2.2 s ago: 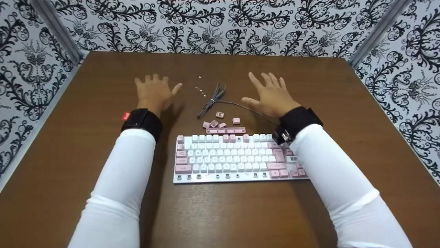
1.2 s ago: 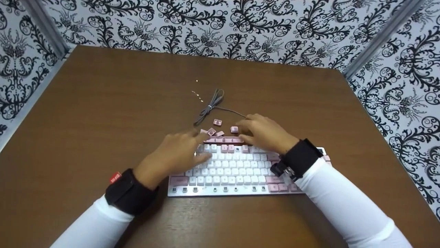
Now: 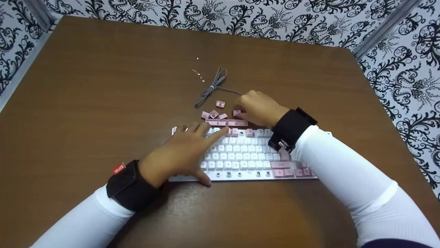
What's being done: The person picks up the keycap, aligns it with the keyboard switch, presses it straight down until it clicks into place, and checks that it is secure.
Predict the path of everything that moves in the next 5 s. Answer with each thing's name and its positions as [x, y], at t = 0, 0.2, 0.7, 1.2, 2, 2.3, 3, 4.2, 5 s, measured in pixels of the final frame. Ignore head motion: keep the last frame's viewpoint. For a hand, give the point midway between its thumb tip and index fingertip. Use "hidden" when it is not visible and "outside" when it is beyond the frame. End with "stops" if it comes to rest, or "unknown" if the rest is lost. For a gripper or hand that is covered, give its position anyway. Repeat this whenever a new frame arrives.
pink keycap: [236, 113] [236, 113] [242, 113] [249, 126] [260, 153] [263, 160] [269, 171] stops
right hand: [237, 116] [237, 116] [243, 117] [249, 131] [260, 156] [263, 162] [270, 173] stops

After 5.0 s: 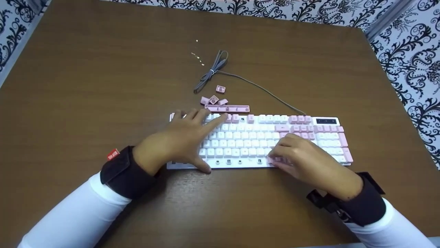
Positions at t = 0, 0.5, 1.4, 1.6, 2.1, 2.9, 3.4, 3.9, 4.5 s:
left hand: [221, 145] [221, 146] [221, 145] [221, 145] [221, 145] [221, 145] [221, 145] [224, 131] [209, 100]
right hand: [272, 163] [271, 163] [271, 163] [270, 163] [271, 164] [263, 159] [250, 145] stops

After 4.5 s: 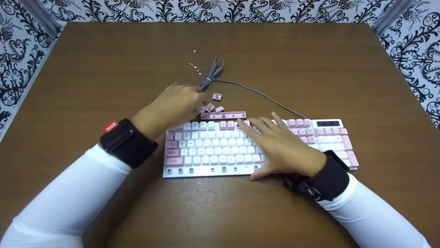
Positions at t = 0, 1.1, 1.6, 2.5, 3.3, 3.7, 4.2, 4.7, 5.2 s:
pink keycap: [201, 109] [206, 117] [244, 147] [258, 162] [259, 162] [258, 162] hidden hidden hidden
left hand: [203, 109] [214, 119] [245, 149] [257, 160] [257, 158] [258, 161] [256, 162] [260, 162] [260, 161]
right hand: [245, 152] [253, 151] [255, 145] stops

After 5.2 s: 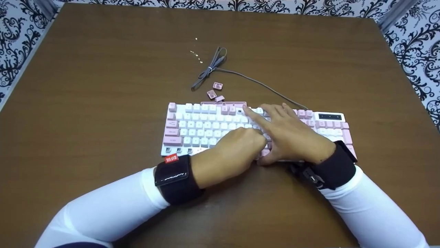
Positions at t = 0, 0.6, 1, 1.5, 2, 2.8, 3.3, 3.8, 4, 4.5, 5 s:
pink keycap: [218, 86] [218, 86] [218, 86] [218, 86] [221, 84] [226, 82] [224, 98] [217, 124] [215, 127] [214, 128] hidden
left hand: [259, 151] [255, 156] [234, 113] [220, 85] [220, 87] [225, 84] [224, 104] [220, 127] [215, 132] [215, 129] [217, 133]

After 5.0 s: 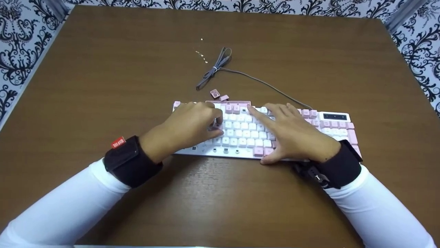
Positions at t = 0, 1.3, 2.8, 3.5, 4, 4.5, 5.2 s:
pink keycap: hidden [203, 130] [198, 139] [195, 147] [196, 148] hidden hidden
left hand: [221, 132] [207, 133] [198, 141] [193, 151] stops

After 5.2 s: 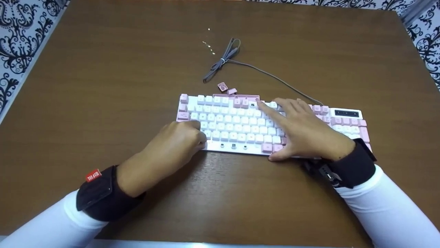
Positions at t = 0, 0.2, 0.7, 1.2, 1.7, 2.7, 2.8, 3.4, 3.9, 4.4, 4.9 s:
pink keycap: [223, 87] [223, 87] [223, 87] [223, 87] [223, 87] [223, 87] [223, 87] hidden hidden [225, 89] [216, 106]
left hand: [201, 148] [203, 148] [206, 147] [203, 149] [203, 146] [227, 80] [229, 82] [232, 89] [232, 83] [224, 93] [216, 110]

